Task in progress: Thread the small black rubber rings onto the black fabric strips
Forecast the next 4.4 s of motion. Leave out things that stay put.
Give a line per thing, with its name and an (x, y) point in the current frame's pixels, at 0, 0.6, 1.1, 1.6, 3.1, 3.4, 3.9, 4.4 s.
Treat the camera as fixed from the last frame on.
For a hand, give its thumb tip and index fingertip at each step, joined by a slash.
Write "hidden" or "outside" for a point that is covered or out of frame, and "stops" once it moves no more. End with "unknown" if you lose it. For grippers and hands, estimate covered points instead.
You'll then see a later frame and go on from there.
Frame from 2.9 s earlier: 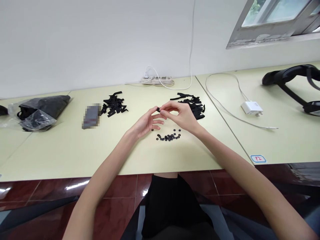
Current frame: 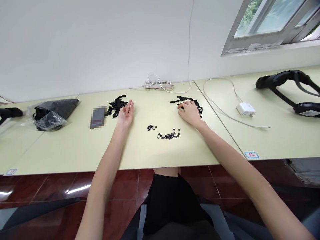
black fabric strip: hidden (179, 106) (179, 106) (172, 108) (153, 107) (150, 107) stops
black fabric strip: hidden hidden hidden hidden (164, 122) (171, 112) (181, 109) (181, 109)
left hand: (125, 107)/(125, 100) (142, 106)/(143, 103) (148, 108)/(150, 106) (154, 111)/(156, 108) (156, 107)/(154, 111) (151, 103)/(149, 109) (149, 104)/(148, 108) (150, 104)/(148, 107)
right hand: (180, 109)/(177, 109) (181, 108)/(177, 106) (180, 105)/(176, 107) (170, 107)/(170, 105) (159, 122)/(159, 118) (172, 112)/(169, 114) (159, 124)/(155, 126) (157, 125)/(152, 127)

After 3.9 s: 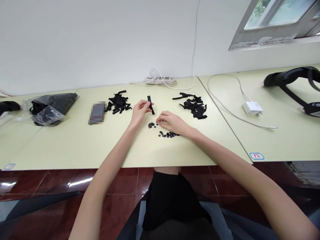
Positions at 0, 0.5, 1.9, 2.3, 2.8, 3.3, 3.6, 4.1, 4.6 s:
black fabric strip: (150, 105) (151, 104) (159, 102) (158, 110) (167, 102) (157, 103) (159, 104) (158, 99) (161, 100)
small black rubber ring: (157, 124) (157, 123) (166, 103) (159, 108) hidden hidden hidden hidden hidden
left hand: (151, 101)/(150, 105) (152, 101)/(149, 104) (163, 106)/(156, 91) (162, 106)/(157, 98) (160, 104)/(157, 97) (162, 105)/(162, 103) (162, 105)/(158, 101) (165, 107)/(162, 103) (167, 109)/(165, 102)
right hand: (160, 122)/(157, 124) (158, 123)/(153, 125) (165, 104)/(167, 104) (161, 112)/(162, 112) (165, 106)/(165, 107) (161, 113)/(161, 115) (164, 106)/(165, 106) stops

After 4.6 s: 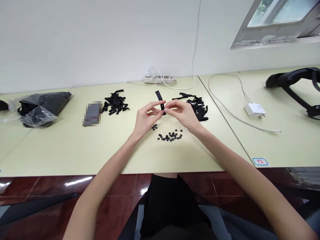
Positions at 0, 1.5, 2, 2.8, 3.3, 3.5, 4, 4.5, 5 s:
black fabric strip: (161, 102) (165, 106) (158, 102) (158, 102) (159, 103) (159, 103) (160, 104) (162, 106) (164, 114)
small black rubber ring: hidden hidden hidden hidden hidden hidden hidden (170, 131) (166, 110)
left hand: (167, 111)/(165, 103) (166, 110)/(162, 111) (162, 106)/(157, 108) (161, 106)/(156, 108) (163, 108)/(158, 109) (163, 108)/(158, 109) (164, 109)/(159, 110) (166, 110)/(161, 112) (166, 114)/(162, 114)
right hand: (164, 109)/(165, 110) (164, 109)/(166, 111) (167, 108)/(166, 109) (174, 133)/(174, 133) (174, 133)/(173, 134) (173, 135)/(173, 135) (173, 137)/(173, 138) (172, 133)/(173, 133) (167, 111)/(166, 112)

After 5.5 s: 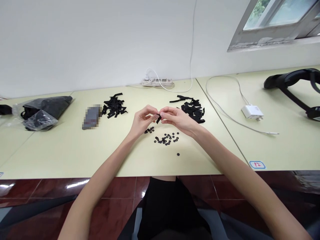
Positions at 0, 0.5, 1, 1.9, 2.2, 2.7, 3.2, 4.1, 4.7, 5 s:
black fabric strip: (158, 118) (159, 118) (157, 120) (157, 114) (155, 112) (154, 113) (161, 112) (159, 112) (126, 100) hidden
left hand: (161, 116)/(158, 116) (161, 117)/(159, 115) (160, 119)/(162, 117) (158, 114)/(157, 115) (159, 112)/(158, 115) (158, 112)/(157, 115) (161, 114)/(161, 115) (160, 115)/(157, 113) (129, 102)/(127, 103) (118, 105)/(110, 101)
right hand: (159, 114)/(160, 117) (159, 114)/(162, 122) (159, 116)/(161, 121) (158, 110)/(161, 117) (160, 110)/(163, 113) (159, 113)/(161, 115) (160, 113)/(162, 113) (161, 112)/(159, 112) (180, 100)/(177, 101) (181, 111)/(180, 113)

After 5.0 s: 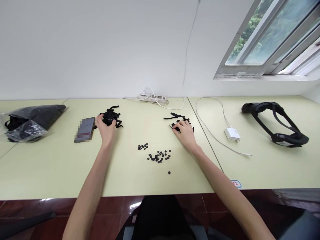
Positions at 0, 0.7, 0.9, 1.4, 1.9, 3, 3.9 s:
black fabric strip: (174, 126) (158, 133) (157, 134) (157, 142) (157, 136) (160, 136) (160, 138)
left hand: (115, 120)/(107, 115) (155, 133)/(151, 134) (153, 132)/(151, 132) (160, 143)/(160, 143) (157, 137)/(156, 136) (161, 143)/(161, 133) (162, 146)/(164, 133)
right hand: (174, 130)/(174, 131) (162, 136)/(163, 140) (161, 139)/(162, 139) (162, 140)/(161, 141) (163, 155)/(163, 156) (160, 141)/(162, 139) (160, 140)/(162, 138)

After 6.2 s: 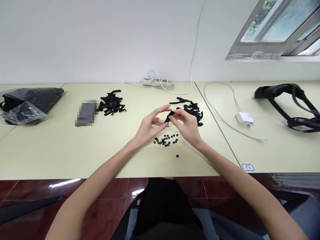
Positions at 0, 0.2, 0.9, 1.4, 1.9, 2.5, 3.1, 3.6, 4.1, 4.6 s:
black fabric strip: (169, 117) (175, 116) (172, 122) (167, 117) (165, 118) (164, 116) (163, 115) (160, 113) (162, 115) (163, 114)
left hand: (170, 123)/(171, 108) (169, 119)/(168, 116) (173, 121)/(170, 124) (168, 118)/(167, 120) (170, 121)/(167, 124) (168, 117)/(162, 124) (169, 116)/(162, 123) (168, 115)/(161, 121) (170, 119)/(165, 124) (169, 118)/(164, 125)
right hand: (169, 117)/(170, 116) (175, 117)/(172, 118) (176, 123)/(167, 124) (167, 121)/(168, 122) (168, 122)/(170, 126) (169, 129)/(170, 130) (169, 136)/(169, 139) (169, 130)/(169, 132) (167, 120)/(168, 121) (166, 120)/(168, 120)

